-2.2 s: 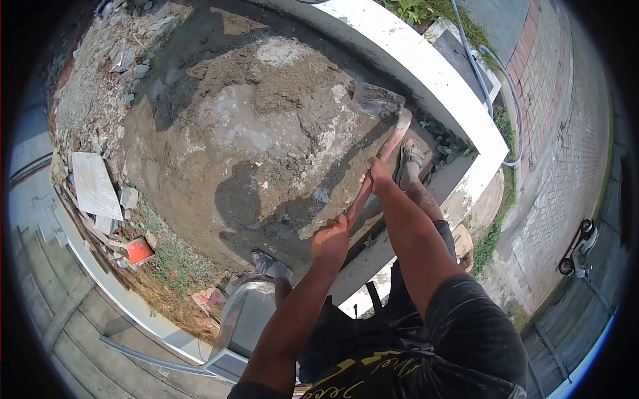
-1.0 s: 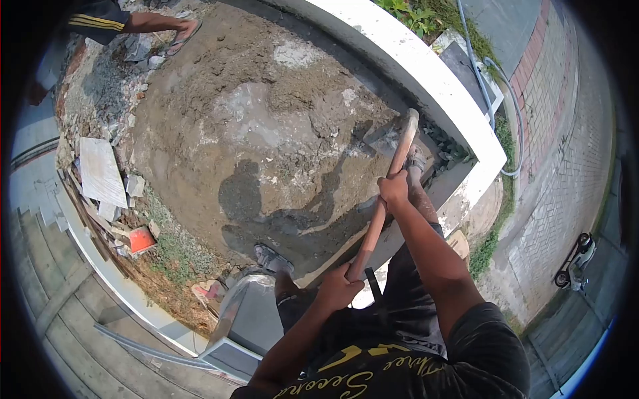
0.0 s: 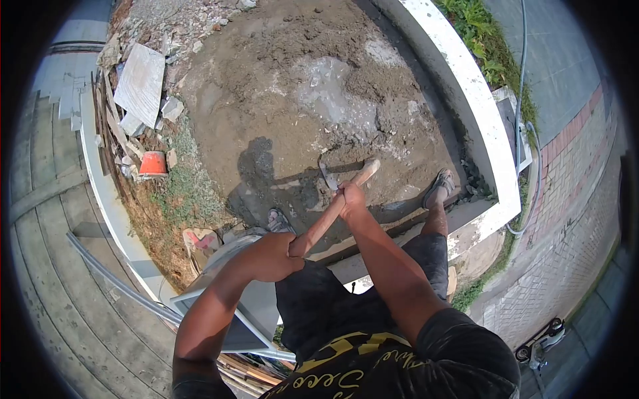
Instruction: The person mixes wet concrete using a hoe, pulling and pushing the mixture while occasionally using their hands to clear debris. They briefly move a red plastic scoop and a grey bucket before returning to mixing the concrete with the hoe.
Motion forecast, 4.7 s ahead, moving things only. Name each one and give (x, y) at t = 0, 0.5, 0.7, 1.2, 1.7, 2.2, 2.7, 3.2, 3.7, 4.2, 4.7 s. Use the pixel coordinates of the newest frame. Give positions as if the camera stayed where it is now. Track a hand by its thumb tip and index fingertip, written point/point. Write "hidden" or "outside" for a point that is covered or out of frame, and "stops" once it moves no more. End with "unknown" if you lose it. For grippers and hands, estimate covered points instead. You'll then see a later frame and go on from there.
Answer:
hoe with wooden handle: (342, 198) (327, 192) (324, 187) (353, 209) (433, 125) (431, 104) (418, 129) (404, 9) outside (388, 10) (405, 37)
left hand: (300, 266)/(290, 255) (262, 295)/(256, 281) (257, 278)/(251, 268) (270, 295)/(267, 281) (418, 238)/(409, 245) (469, 165)/(471, 175) (465, 185)/(466, 195) (504, 32)/(494, 51) outside/(411, 7) (427, 4)/(438, 21) (442, 23)/(451, 42)
right hand: (340, 182)/(340, 185) (310, 194)/(321, 193) (303, 195)/(315, 188) (350, 183)/(354, 183) (433, 136)/(441, 135) (607, 169)/(611, 159) unknown

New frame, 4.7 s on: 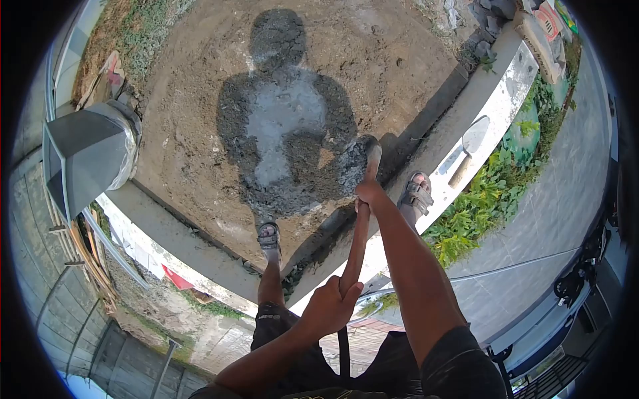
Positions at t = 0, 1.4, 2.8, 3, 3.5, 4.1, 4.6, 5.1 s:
hoe with wooden handle: (363, 204) (351, 201) (278, 237) (284, 245) (250, 258) (269, 260) (275, 263) (267, 239)
left hand: (359, 287)/(341, 292) (321, 312)/(317, 300) (228, 289)/(229, 279) (239, 308)/(236, 295) (204, 344)/(199, 334) (228, 339)/(228, 329) (223, 298)/(222, 290) (209, 286)/(202, 277)
right hand: (356, 190)/(357, 192) (359, 190)/(375, 185) (294, 217)/(298, 216) (299, 222)/(303, 223) (236, 263)/(240, 261) (259, 255)/(261, 258) (287, 248)/(288, 249) (278, 215)/(280, 220)

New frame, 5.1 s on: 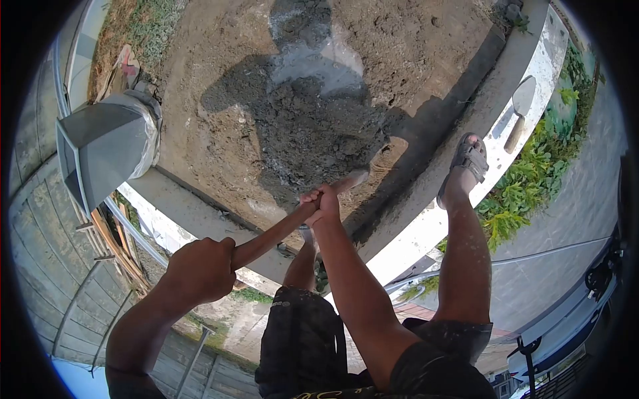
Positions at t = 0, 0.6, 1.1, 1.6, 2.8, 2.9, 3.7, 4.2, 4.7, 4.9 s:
hoe with wooden handle: (305, 210) (293, 204) (331, 198) (322, 241) (350, 180) (351, 177) (325, 184) (342, 139) (450, 92) (421, 86)
left hand: (229, 271)/(221, 259) (199, 304)/(192, 296) (250, 293)/(247, 287) (252, 294)/(251, 283) (273, 198)/(272, 187) (267, 214)/(265, 200) (211, 320)/(206, 309) (284, 238)/(279, 233) (469, 185)/(461, 187) (433, 176)/(425, 176)
right hand: (317, 185)/(319, 190) (268, 202)/(272, 205) (308, 195)/(310, 202) (335, 221)/(334, 225) (356, 170)/(356, 173) (354, 165)/(356, 168) (301, 184)/(306, 186) (307, 154)/(311, 153) (438, 72)/(448, 69) (408, 69)/(410, 71)

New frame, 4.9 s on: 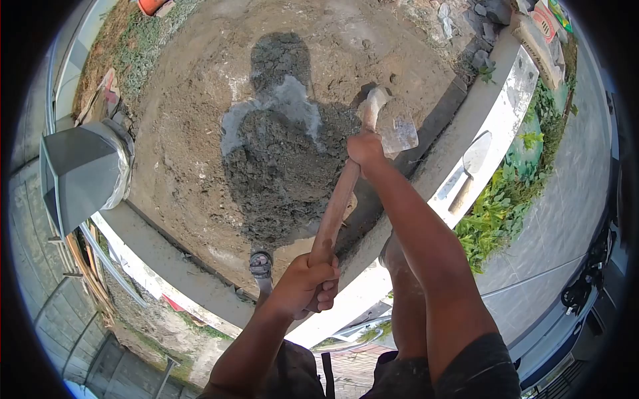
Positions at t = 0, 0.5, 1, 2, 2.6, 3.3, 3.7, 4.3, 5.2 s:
hoe with wooden handle: (352, 168) (270, 165) (313, 128) (272, 142) (284, 173) (265, 182) (233, 233) (155, 259) (168, 197)
left hand: (338, 269)/(333, 268) (212, 333)/(212, 323) (284, 263)/(287, 252) (272, 257)/(262, 250) (345, 290)/(328, 282) (372, 273)/(349, 266) (316, 377)/(308, 361) (189, 287)/(182, 281) (160, 182)/(175, 183)
right hand: (351, 141)/(354, 140) (248, 172)/(275, 166) (309, 109)/(328, 104) (255, 174)/(260, 176) (287, 220)/(292, 219) (275, 209)/(279, 203) (248, 293)/(252, 291) (171, 270)/(173, 259) (190, 191)/(181, 175)

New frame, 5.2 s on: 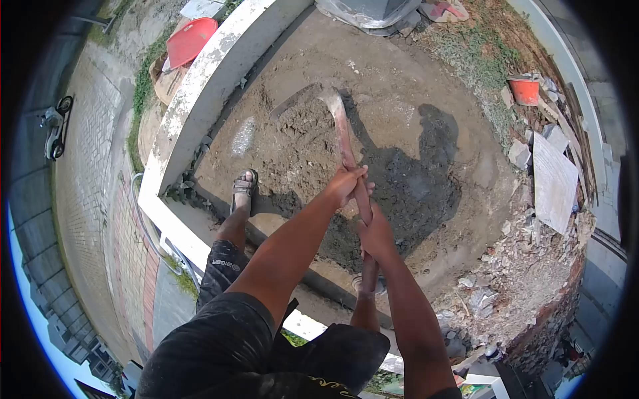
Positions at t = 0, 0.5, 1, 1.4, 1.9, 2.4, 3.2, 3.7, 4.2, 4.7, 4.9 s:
hoe with wooden handle: (349, 168) (353, 153) (275, 140) (330, 184) (424, 261) (391, 290) (470, 317) (463, 320) (500, 297) (522, 293) (524, 288)
left hand: (368, 165)/(357, 166) (367, 168)/(363, 168) (286, 135)/(276, 139) (348, 174)/(343, 178) (443, 295)/(436, 293) (395, 343)/(388, 337) (471, 321)/(470, 323) (454, 336)/(450, 334) (497, 326)/(485, 315) (525, 324)/(516, 321) (532, 316)/(524, 313)
right hand: (360, 224)/(371, 202) (347, 251)/(353, 239) (276, 181)/(281, 181) (357, 237)/(361, 231) (420, 362)/(426, 354) (346, 381)/(368, 375) outside outside (565, 371)/(568, 362) (608, 281)/(607, 272) (619, 243)/(618, 234)

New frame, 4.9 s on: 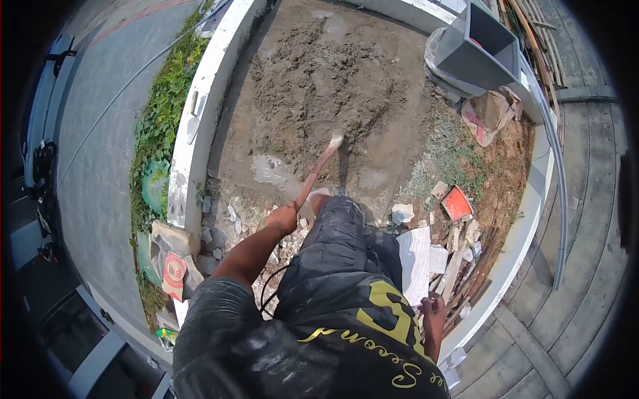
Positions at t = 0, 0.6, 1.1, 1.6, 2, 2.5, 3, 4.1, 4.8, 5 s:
hoe with wooden handle: (315, 175) (317, 175) (326, 168) (332, 147) (333, 120) (322, 96) (335, 105) (317, 95) (311, 92) (322, 105)
left hand: (291, 219)/(290, 209) (315, 207)/(314, 201) (337, 202)/(333, 196) (365, 214)/(352, 208) (376, 174)/(374, 175) (369, 152)/(367, 154) (393, 170)/(390, 172) (366, 131)/(365, 135) (354, 125)/(352, 130) (379, 151)/(377, 155)
right hand: (425, 301)/(430, 295) (429, 244)/(430, 240) (334, 166)/(337, 178) (330, 162)/(334, 157) (333, 131)/(337, 121) (320, 108)/(323, 98) (338, 127)/(341, 117) (320, 103)/(322, 97) (311, 98)/(314, 93) (327, 117)/(330, 110)

